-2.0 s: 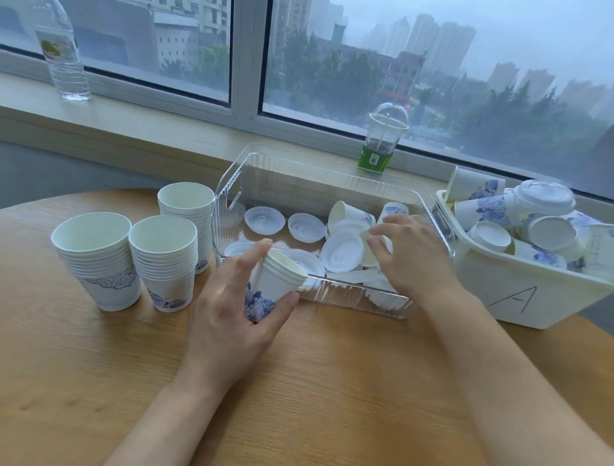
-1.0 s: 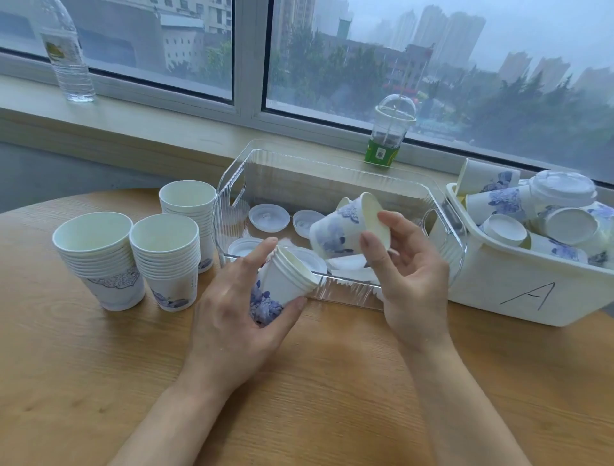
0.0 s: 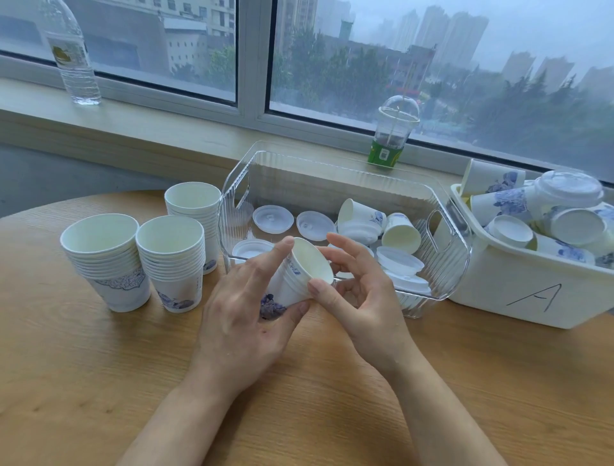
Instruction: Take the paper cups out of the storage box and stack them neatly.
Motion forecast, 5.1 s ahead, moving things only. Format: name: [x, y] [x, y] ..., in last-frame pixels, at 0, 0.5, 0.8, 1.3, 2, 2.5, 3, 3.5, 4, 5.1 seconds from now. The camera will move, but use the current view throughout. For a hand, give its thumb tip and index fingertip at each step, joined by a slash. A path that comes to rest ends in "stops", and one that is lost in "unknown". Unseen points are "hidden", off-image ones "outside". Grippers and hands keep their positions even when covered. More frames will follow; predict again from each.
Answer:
short stack of blue-patterned paper cups: [291, 282] [282, 278] [278, 278] [279, 280] [282, 282] [283, 287] [283, 291] [280, 277] [285, 281] [291, 290]
blue-patterned paper cup: [362, 216] [362, 216] [352, 217] [357, 206] [335, 215] [297, 249] [292, 260] hidden hidden hidden
blue-patterned paper cup: [400, 233] [400, 233] [400, 233] [400, 233] [400, 233] [400, 233] [400, 233] [391, 231] [388, 234] [329, 237]
left hand: [307, 302]/[285, 239] [299, 291]/[269, 240] [296, 290]/[263, 237] [298, 292]/[267, 237] [302, 295]/[267, 238] [308, 297]/[273, 237] [309, 300]/[283, 240] [299, 292]/[264, 233] [305, 301]/[272, 240] [312, 309]/[282, 243]
right hand: [312, 280]/[327, 237] [347, 232]/[350, 210] [346, 224]/[348, 205] [358, 215]/[367, 198] [361, 211]/[364, 203] [312, 257]/[322, 230] [305, 265]/[312, 231] [398, 246]/[384, 233] [386, 252]/[403, 223] [345, 284]/[349, 240]

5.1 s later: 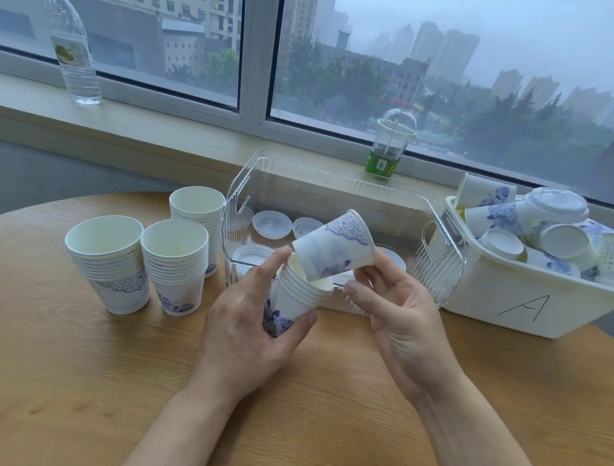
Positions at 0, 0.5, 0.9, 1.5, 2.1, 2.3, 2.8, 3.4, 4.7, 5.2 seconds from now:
short stack of blue-patterned paper cups: [293, 296] [294, 302] [298, 300] [299, 294] [289, 308] [260, 310] [234, 292] [240, 292] [199, 270] [200, 271]
tall stack of lace-patterned paper cups: [111, 264] [111, 264] [111, 264] [111, 264] [111, 264] [111, 264] [119, 253] [140, 228] [144, 210] [144, 210]
tall stack of flower-patterned paper cups: [177, 267] [177, 267] [177, 267] [177, 267] [177, 267] [177, 267] [177, 267] [177, 267] [128, 259] [133, 259]
blue-patterned paper cup: [334, 246] [336, 264] [328, 272] hidden hidden hidden hidden hidden hidden hidden
left hand: [313, 315]/[285, 249] [317, 318]/[291, 255] [317, 320]/[294, 254] [315, 311]/[293, 249] [254, 330]/[247, 272] [157, 301]/[115, 257] [140, 279]/[72, 228] [144, 260]/[114, 214] [153, 274]/[99, 218] [152, 277]/[98, 217]
right hand: [347, 291]/[350, 249] [345, 291]/[350, 256] [357, 286]/[355, 258] [313, 307]/[336, 265] [269, 329]/[298, 281] [238, 339]/[271, 285] [209, 319]/[247, 268] [216, 322]/[250, 272] [191, 305]/[210, 285] [198, 313]/[214, 279]

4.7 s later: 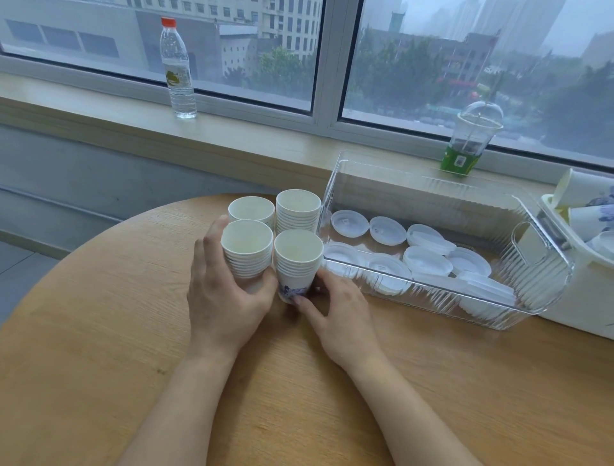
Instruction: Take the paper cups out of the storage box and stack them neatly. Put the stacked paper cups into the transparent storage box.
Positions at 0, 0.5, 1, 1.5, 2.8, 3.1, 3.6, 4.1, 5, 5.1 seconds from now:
white storage box marked A: [583, 279] [583, 279] [583, 279] [583, 279] outside outside outside outside outside outside
lace-patterned paper cup: hidden hidden outside outside outside outside outside outside [598, 355] [603, 349]
left hand: [270, 268]/[228, 221] [268, 271]/[227, 219] [325, 252]/[303, 211] [595, 285]/[599, 255] outside outside outside outside/[533, 436] outside/[565, 403] outside
right hand: [293, 296]/[305, 279] [299, 303]/[310, 274] [407, 312]/[420, 270] outside outside outside outside outside outside outside

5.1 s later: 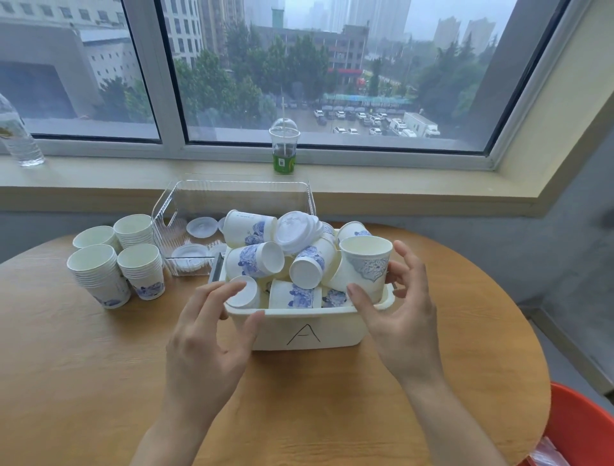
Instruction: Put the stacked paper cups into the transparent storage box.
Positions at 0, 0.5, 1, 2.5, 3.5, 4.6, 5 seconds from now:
lace-patterned paper cup: [366, 266] [309, 290] [279, 303] [293, 340] [275, 328] [285, 337] [279, 336]
blue-patterned paper cup: [354, 232] [354, 232] [363, 243] [303, 307] hidden hidden hidden
blue-patterned paper cup: [336, 272] [336, 272] [336, 272] [336, 272] [344, 271] [301, 298] [277, 316]
left hand: [257, 313]/[243, 286] [335, 302]/[315, 271] [305, 314]/[285, 281] [321, 344]/[292, 290] [303, 339]/[265, 280] [309, 347]/[279, 288] [302, 342]/[265, 283]
right hand: [349, 290]/[392, 246] [312, 330]/[334, 271] [362, 251]/[381, 233] [338, 310]/[331, 290] [335, 286]/[337, 240] [314, 320]/[318, 281] [300, 334]/[301, 297]

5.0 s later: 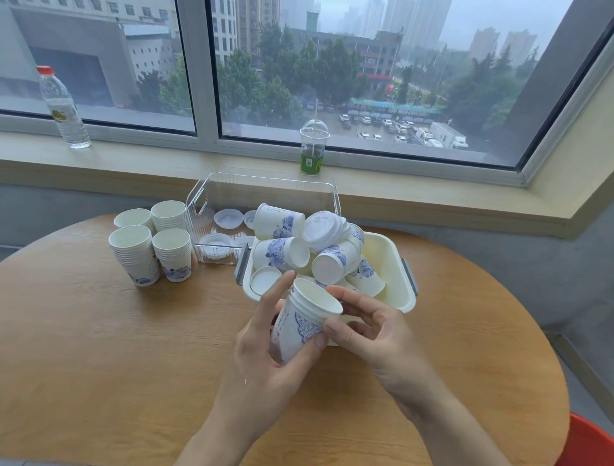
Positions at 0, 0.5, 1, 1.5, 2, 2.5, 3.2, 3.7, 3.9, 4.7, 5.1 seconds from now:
lace-patterned paper cup: [300, 328] [285, 327] [289, 327] [311, 336] [308, 339] [286, 331] [227, 321] [248, 329] [245, 332] [243, 342] [225, 334]
blue-patterned paper cup: [335, 262] [335, 261] [343, 259] [342, 280] [331, 290] [297, 300] hidden hidden hidden hidden hidden
blue-patterned paper cup: [281, 254] [281, 254] [281, 254] [281, 254] [281, 254] [281, 254] [277, 253] [271, 255] [264, 265] [256, 283] [238, 297]
left hand: [326, 334]/[296, 274] [308, 340]/[281, 280] [315, 341]/[285, 279] [337, 353]/[309, 287] [332, 352]/[304, 290] [312, 339]/[273, 275] [255, 331]/[222, 275] [279, 341]/[235, 276] [274, 344]/[225, 275] [273, 350]/[231, 284] [256, 343]/[208, 277]
right hand: [326, 325]/[326, 292] [336, 255]/[359, 231] [343, 256]/[359, 234] [337, 311]/[352, 258] [356, 296]/[350, 268] [332, 309]/[324, 285] [287, 263]/[291, 230] [287, 276]/[298, 246] [285, 296]/[294, 267] [277, 298]/[281, 258] [274, 315]/[264, 292]

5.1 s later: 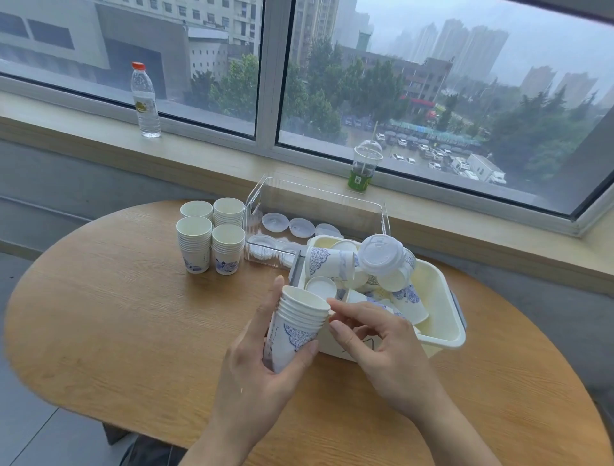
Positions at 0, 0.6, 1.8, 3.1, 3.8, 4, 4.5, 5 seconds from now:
white storage box marked A: [367, 326] [367, 326] [367, 326] [367, 326] [367, 326] [369, 339] [380, 343] [380, 343]
lace-patterned paper cup: [292, 336] [277, 338] [326, 371] [308, 361] [317, 367] [320, 367] [323, 366] [339, 371]
blue-patterned paper cup: [330, 263] [330, 264] [351, 308] [321, 327] hidden hidden hidden hidden
blue-patterned paper cup: [360, 299] [360, 299] [360, 299] [360, 299] [373, 312] [370, 317] [377, 308] [360, 301]
left hand: [317, 350]/[284, 279] [305, 350]/[271, 287] [348, 384]/[317, 304] [332, 381]/[305, 311] [342, 391]/[315, 314] [343, 389]/[315, 312] [345, 389]/[318, 311] [361, 393]/[325, 305]
right hand: [333, 326]/[327, 302] [339, 264]/[343, 233] [358, 342]/[380, 281] [360, 322]/[358, 290] [359, 309]/[349, 284] [359, 317]/[354, 285] [377, 301]/[372, 277] [373, 301]/[367, 268]

